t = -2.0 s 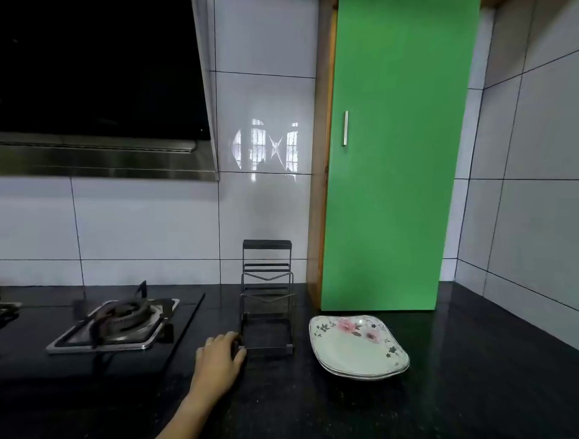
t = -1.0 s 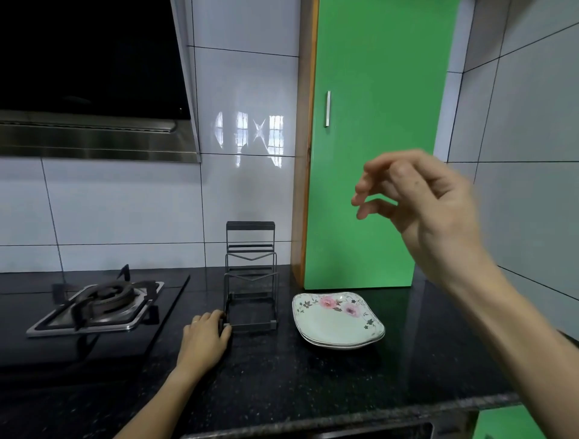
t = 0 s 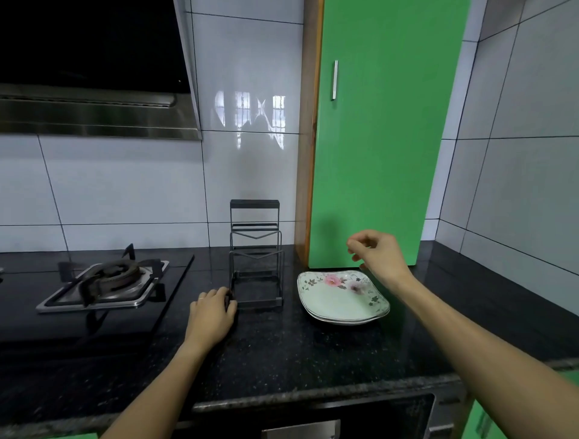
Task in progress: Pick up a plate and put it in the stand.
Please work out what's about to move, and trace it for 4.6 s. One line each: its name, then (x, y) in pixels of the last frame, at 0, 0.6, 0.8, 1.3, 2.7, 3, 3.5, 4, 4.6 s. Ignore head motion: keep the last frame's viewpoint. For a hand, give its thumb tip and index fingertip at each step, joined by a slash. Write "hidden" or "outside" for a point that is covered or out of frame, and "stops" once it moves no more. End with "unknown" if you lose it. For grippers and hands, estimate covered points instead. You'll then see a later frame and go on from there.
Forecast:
white square floral plate: (342, 295) (342, 295) (340, 295) (339, 295) (347, 283) (344, 278) (347, 273) (346, 257) (326, 218)
right hand: (351, 242)/(348, 244) (359, 286)/(363, 279) (372, 293)/(371, 286) (381, 295)/(381, 288) (375, 262)/(380, 260) (373, 249)/(375, 249) (374, 237)/(373, 240) (364, 211)/(358, 213) (346, 168)/(341, 170)

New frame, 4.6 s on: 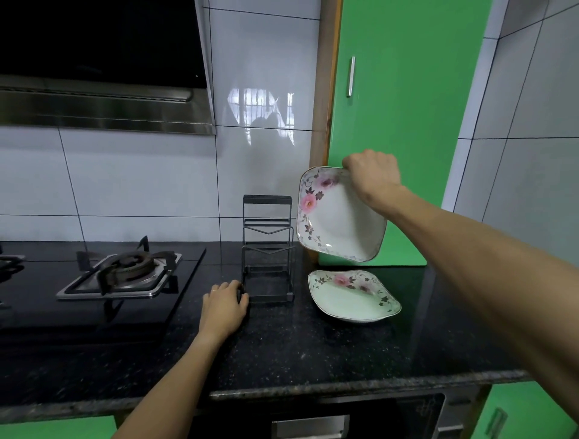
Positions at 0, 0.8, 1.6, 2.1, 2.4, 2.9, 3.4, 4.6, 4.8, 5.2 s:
white square floral plate: (341, 215) (284, 192) (270, 207) (265, 221) (266, 226) (266, 231) (264, 240) (265, 255) stops
left hand: (245, 290)/(242, 289) (245, 289)/(241, 287) (247, 289)/(241, 288) (245, 290)/(239, 288) (245, 290)/(239, 288) (245, 290)/(237, 288) (244, 290)/(236, 288) (244, 293)/(235, 312) stops
right hand: (362, 166)/(356, 168) (313, 149)/(302, 144) (299, 167)/(283, 166) (291, 181)/(277, 181) (293, 189)/(280, 189) (287, 192)/(277, 198) (283, 199)/(269, 199) (284, 220)/(275, 225) stops

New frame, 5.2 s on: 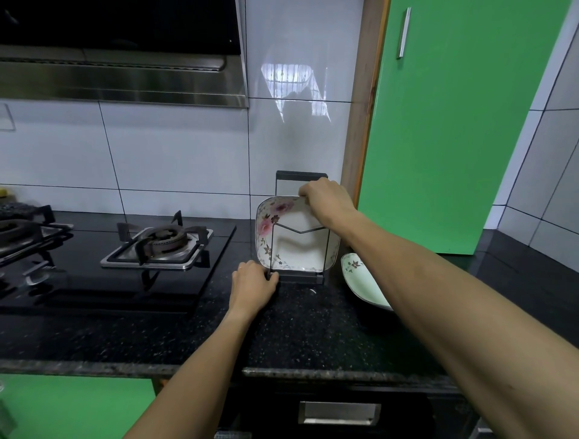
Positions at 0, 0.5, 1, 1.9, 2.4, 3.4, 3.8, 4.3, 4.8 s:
left hand: (274, 273)/(265, 291) (274, 272)/(266, 288) (275, 267)/(262, 292) (271, 265)/(250, 234) (267, 266)/(266, 249) (264, 275)/(271, 249) (262, 276)/(271, 247) (261, 275)/(272, 246) (263, 276)/(260, 247)
right hand: (318, 196)/(309, 200) (321, 196)/(309, 201) (322, 197)/(310, 199) (332, 205)/(338, 218) (334, 211)/(330, 227) (338, 213)/(331, 230) (334, 222)/(329, 226) (333, 223)/(334, 222) (348, 225)/(344, 234)

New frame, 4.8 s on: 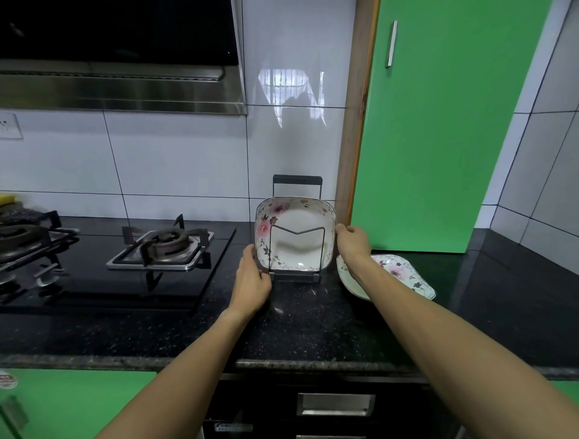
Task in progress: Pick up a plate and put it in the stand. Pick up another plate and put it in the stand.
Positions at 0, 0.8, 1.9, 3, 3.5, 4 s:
white square floral plate: (295, 234) (296, 247) stops
white square floral plate: (385, 278) (385, 278) (387, 280) (398, 243) (370, 218) (338, 199)
left hand: (262, 275)/(258, 248) (267, 285)/(276, 269) stops
right hand: (341, 225)/(338, 234) (382, 256)/(376, 258) (423, 294)/(427, 295) (442, 209)/(430, 211) (407, 179)/(398, 179) (364, 157)/(353, 149)

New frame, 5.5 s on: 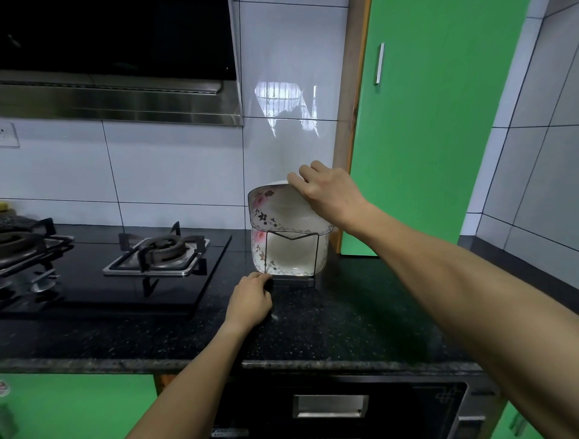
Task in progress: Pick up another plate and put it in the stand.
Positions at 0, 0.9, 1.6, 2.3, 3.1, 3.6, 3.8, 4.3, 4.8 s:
white square floral plate: (293, 209) (294, 220) (293, 228) (292, 230) (293, 241) stops
left hand: (261, 291)/(269, 277) (262, 291)/(269, 276) (262, 291)/(270, 277) (261, 292)/(269, 279) (262, 291)/(269, 277) (262, 290)/(269, 276) (262, 290)/(269, 277) (262, 291)/(270, 277) (253, 275)/(250, 264)
right hand: (328, 190)/(310, 188) (308, 186)/(302, 184) (301, 189)/(294, 188) (296, 191)/(288, 192) (299, 202)/(294, 204) (298, 204)/(291, 204) (299, 206)/(291, 206) (303, 207)/(297, 207) (298, 211)/(308, 205)

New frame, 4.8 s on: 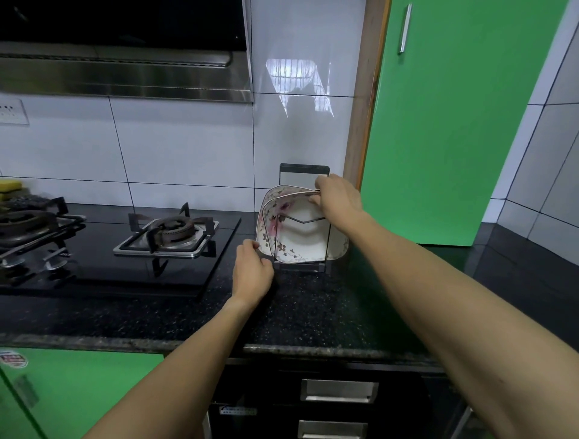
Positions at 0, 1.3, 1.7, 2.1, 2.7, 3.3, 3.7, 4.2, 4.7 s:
left hand: (262, 258)/(259, 248) (265, 218)/(263, 212) (262, 216)/(263, 216) (259, 215)/(262, 222) (263, 203)/(264, 222) (271, 192)/(264, 222) (271, 193)/(266, 225) (273, 212)/(270, 229) (261, 218)/(267, 229)
right hand: (310, 193)/(321, 187) (345, 212)/(338, 217) (348, 220)/(336, 222) (339, 213)/(339, 212) (342, 217)/(339, 215) (345, 221)/(345, 209) (344, 224)/(336, 233) (343, 223)/(336, 223) (343, 224)/(333, 230)

